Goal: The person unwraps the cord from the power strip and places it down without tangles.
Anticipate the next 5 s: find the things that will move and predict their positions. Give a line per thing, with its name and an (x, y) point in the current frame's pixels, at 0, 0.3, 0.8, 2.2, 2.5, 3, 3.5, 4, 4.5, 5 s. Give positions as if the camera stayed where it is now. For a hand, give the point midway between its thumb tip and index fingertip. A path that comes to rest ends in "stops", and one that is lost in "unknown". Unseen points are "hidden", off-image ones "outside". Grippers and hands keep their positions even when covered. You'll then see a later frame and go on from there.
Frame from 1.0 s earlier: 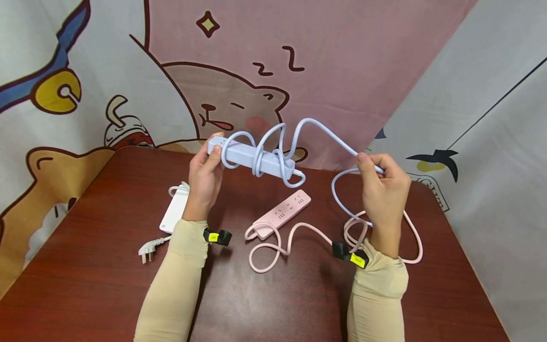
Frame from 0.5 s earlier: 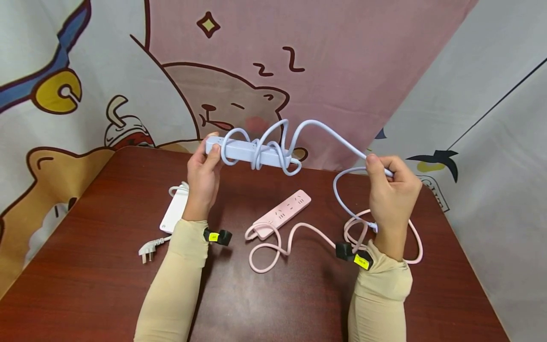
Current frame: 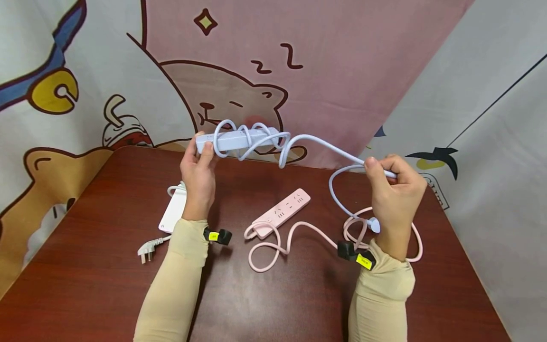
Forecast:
light blue power strip with cord: (238, 140) (236, 137) (236, 138) (237, 148) (238, 149) (243, 154) (243, 165) (242, 165) (248, 167) (246, 165)
right hand: (379, 166) (380, 170) (363, 186) (339, 199) (310, 178) (276, 186) (282, 193) (297, 175) (319, 160) (326, 160)

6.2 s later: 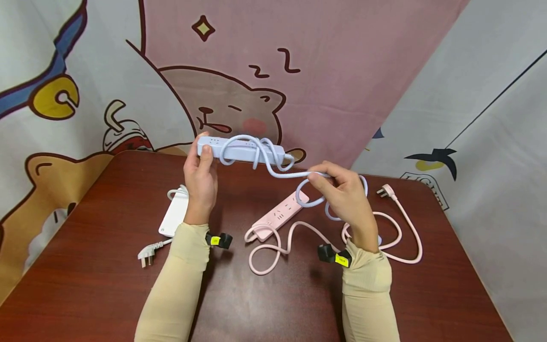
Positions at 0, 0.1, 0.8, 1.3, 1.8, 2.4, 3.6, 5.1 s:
light blue power strip with cord: (241, 150) (240, 148) (237, 145) (237, 144) (237, 151) (239, 162) (250, 169) (242, 147)
left hand: (213, 138) (213, 138) (208, 137) (207, 138) (207, 138) (210, 140) (231, 144) (218, 141)
right hand: (315, 176) (313, 181) (299, 202) (300, 210) (305, 199) (316, 181) (348, 159) (339, 195)

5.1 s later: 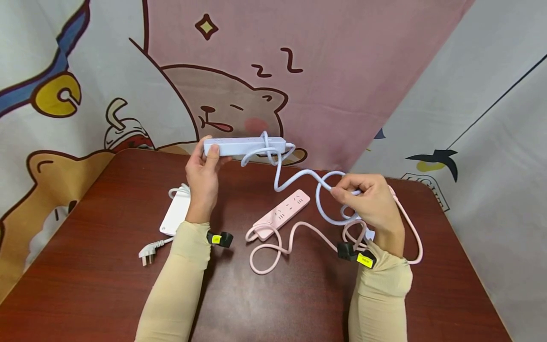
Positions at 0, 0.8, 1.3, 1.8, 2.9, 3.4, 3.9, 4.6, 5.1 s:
light blue power strip with cord: (244, 146) (240, 140) (235, 143) (230, 155) (213, 144) (195, 147) (194, 158) (202, 165) (203, 168)
left hand: (220, 140) (213, 137) (206, 137) (200, 140) (185, 139) (162, 141) (164, 146) (170, 154) (176, 164)
right hand: (341, 195) (327, 207) (327, 193) (346, 173) (380, 177) (404, 181) (402, 186) (345, 180) (335, 181)

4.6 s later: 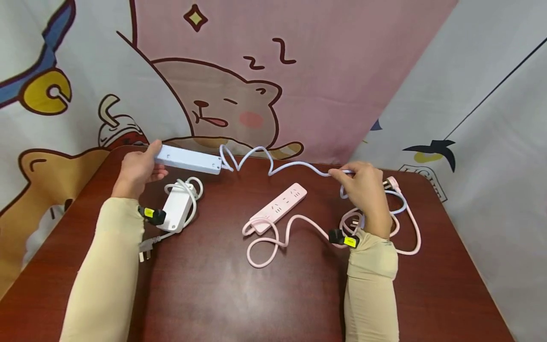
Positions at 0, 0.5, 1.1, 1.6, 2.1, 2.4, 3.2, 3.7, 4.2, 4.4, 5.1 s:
light blue power strip with cord: (185, 160) (188, 163) (192, 176) (193, 178) (186, 180) stops
white power strip with cord: (175, 208) (175, 208) (175, 208) (175, 208) (176, 211) (177, 208) (227, 184) (254, 168) (269, 172) (267, 161) (265, 160)
left hand: (164, 150) (170, 161) (171, 174) (173, 173) (190, 192) (185, 198) (238, 160) (259, 152) (279, 161) (269, 156) (257, 157)
right hand: (341, 173) (331, 174) (324, 181) (330, 174) (326, 177) (323, 179) (275, 204) (273, 182) (285, 182) (289, 182) (315, 167)

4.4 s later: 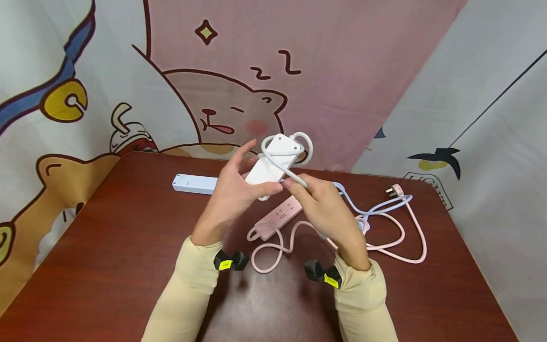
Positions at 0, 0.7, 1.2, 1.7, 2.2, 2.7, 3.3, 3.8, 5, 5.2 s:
white power strip with cord: (273, 166) (267, 167) (272, 177) (272, 184) (269, 177) (266, 172) (265, 165) (262, 162) (238, 150) (241, 151)
left hand: (274, 161) (263, 162) (267, 170) (264, 176) (260, 170) (255, 166) (257, 160) (253, 157) (228, 145) (232, 147)
right hand: (293, 187) (319, 173) (328, 169) (334, 165) (327, 172) (312, 181) (301, 190) (306, 187) (340, 175) (345, 163)

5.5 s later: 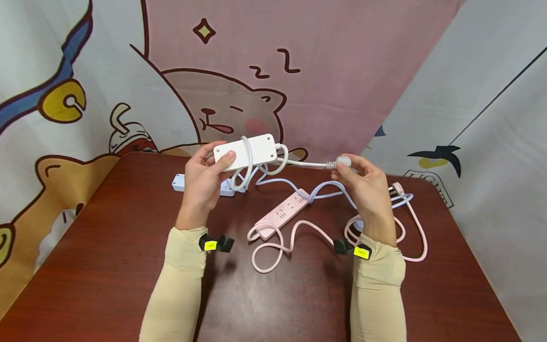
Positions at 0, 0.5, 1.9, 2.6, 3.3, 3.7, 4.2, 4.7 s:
white power strip with cord: (245, 153) (252, 160) (258, 172) (261, 177) (266, 183) (266, 187) (270, 195) (269, 193)
left hand: (235, 148) (246, 153) (248, 169) (252, 172) (260, 177) (261, 179) (266, 186) (264, 184)
right hand: (345, 160) (350, 159) (355, 153) (327, 156) (301, 165) (300, 171) (300, 191) (294, 182)

